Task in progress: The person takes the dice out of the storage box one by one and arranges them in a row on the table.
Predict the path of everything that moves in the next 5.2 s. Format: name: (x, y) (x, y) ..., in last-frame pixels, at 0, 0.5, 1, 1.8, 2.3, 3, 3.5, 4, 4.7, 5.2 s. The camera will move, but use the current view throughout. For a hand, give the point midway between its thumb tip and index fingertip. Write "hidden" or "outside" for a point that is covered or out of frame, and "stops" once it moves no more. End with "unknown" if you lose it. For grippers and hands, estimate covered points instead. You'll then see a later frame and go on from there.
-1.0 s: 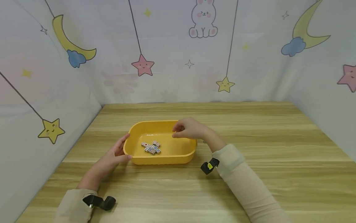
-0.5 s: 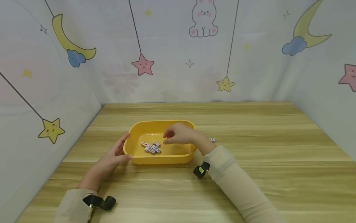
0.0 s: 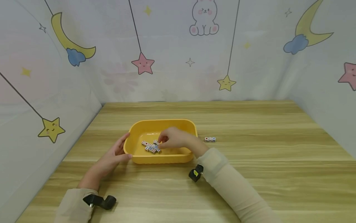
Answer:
small white die: (159, 150) (159, 150) (159, 150) (158, 150) (158, 150) (159, 149) (163, 143) (171, 137) (188, 130) (204, 129)
right hand: (157, 146) (156, 148) (156, 149) (157, 150) (157, 151) (158, 150) (161, 145) (168, 139) (185, 131) (201, 131)

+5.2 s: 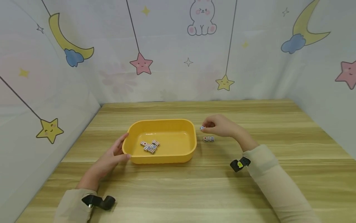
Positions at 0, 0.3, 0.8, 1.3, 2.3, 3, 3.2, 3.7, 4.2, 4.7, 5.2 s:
small white die: (202, 128) (209, 130) (216, 132) (217, 135) (215, 139) stops
right hand: (199, 130) (206, 132) (212, 134) (213, 137) (212, 139) (212, 139) (212, 134) (205, 127) (194, 125) (184, 127) (174, 131)

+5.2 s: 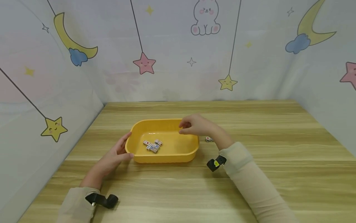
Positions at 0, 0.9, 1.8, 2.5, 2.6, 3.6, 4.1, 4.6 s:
right hand: (177, 130) (163, 136) (158, 140) (158, 141) stops

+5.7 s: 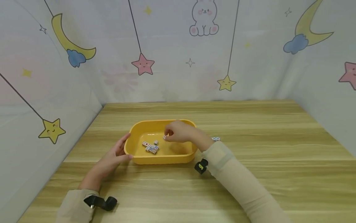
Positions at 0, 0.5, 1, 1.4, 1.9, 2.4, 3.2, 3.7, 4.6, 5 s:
small white die: (165, 138) (176, 131) (191, 128) (206, 127) (217, 130) (222, 134) (222, 139) stops
right hand: (163, 138) (173, 133) (188, 129) (202, 129) (214, 131) (219, 135) (219, 139) (218, 140) (218, 135) (215, 130)

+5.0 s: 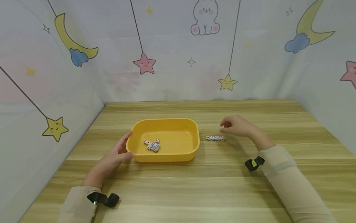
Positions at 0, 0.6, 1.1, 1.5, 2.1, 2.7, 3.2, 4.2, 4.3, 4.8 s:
right hand: (216, 129) (204, 124) (192, 123) (180, 125) (166, 132) (157, 140) (155, 144) stops

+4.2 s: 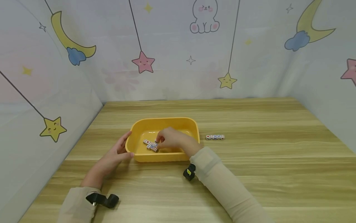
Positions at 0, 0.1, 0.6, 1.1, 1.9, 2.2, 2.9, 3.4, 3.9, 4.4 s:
small white die: (157, 146) (157, 146) (157, 145) (157, 145) (158, 145) (159, 143) (168, 139) (178, 133) (193, 127) (211, 128)
right hand: (155, 145) (155, 145) (156, 146) (156, 146) (158, 146) (159, 144) (165, 139) (175, 134) (190, 128) (208, 129)

